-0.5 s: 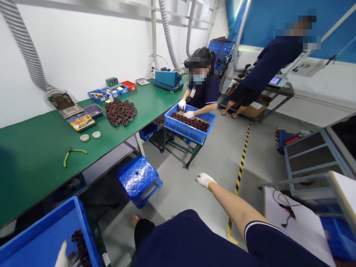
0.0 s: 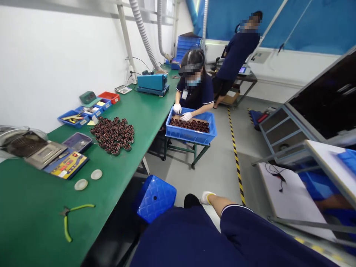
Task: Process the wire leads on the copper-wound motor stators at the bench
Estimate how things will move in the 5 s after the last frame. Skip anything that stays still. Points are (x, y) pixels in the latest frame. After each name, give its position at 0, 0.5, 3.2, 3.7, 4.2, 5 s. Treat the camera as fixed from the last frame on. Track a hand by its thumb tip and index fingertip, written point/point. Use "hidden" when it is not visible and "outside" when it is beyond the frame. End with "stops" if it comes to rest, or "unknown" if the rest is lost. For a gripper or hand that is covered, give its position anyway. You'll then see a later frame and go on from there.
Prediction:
copper-wound motor stator: hidden hidden (125, 184) (112, 178) (116, 165) (118, 168)
thin metal scraper blade: hidden hidden (62, 157) (62, 157) (62, 157) (60, 137)

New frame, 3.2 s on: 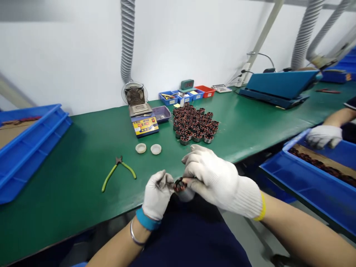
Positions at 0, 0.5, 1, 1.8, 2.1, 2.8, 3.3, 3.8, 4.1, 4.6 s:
copper-wound motor stator: (182, 188) (173, 164) (182, 152) (178, 158) (177, 157) (177, 155) stops
thin metal scraper blade: (144, 116) (144, 116) (144, 116) (154, 101) (148, 104) stops
left hand: (168, 170)/(165, 179) (158, 154)/(174, 154) (191, 147)/(186, 151) (183, 162)/(184, 155) (183, 162)/(184, 154) (182, 157)/(183, 152) stops
right hand: (185, 174)/(186, 177) (176, 157)/(175, 155) (163, 117)/(161, 113) (155, 100)/(154, 99) (152, 103)/(149, 103) (151, 105)/(149, 104) (150, 105)/(146, 104) (151, 104)/(147, 102) (151, 106)/(147, 104) (154, 104)/(150, 103)

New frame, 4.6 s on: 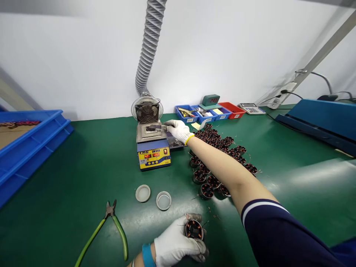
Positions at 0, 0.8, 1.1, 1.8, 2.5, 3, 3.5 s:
thin metal scraper blade: (159, 127) (155, 132) (155, 133) (155, 132) (157, 133) (156, 132) (182, 132)
left hand: (204, 253)/(200, 220) (208, 257)/(200, 222) (210, 258)/(200, 220) (211, 258)/(200, 221) stops
right hand: (167, 128)/(163, 124) (157, 132)/(158, 134) (158, 135)/(157, 135) (158, 133)/(156, 132) (161, 133)/(158, 131) (158, 132)/(158, 132) (184, 135)/(183, 133)

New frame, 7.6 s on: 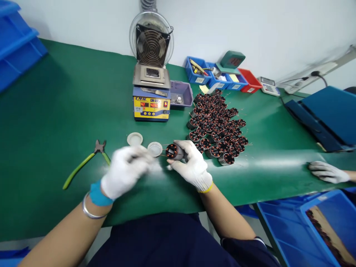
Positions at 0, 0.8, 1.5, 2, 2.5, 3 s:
copper-wound motor stator: (174, 152) (167, 151) (166, 149) (170, 114) (159, 51) (158, 58)
right hand: (169, 158)/(172, 142) (164, 156)/(167, 141) (165, 148)/(158, 144) (167, 114)/(159, 109) (161, 58)/(156, 56) (152, 54)/(160, 58)

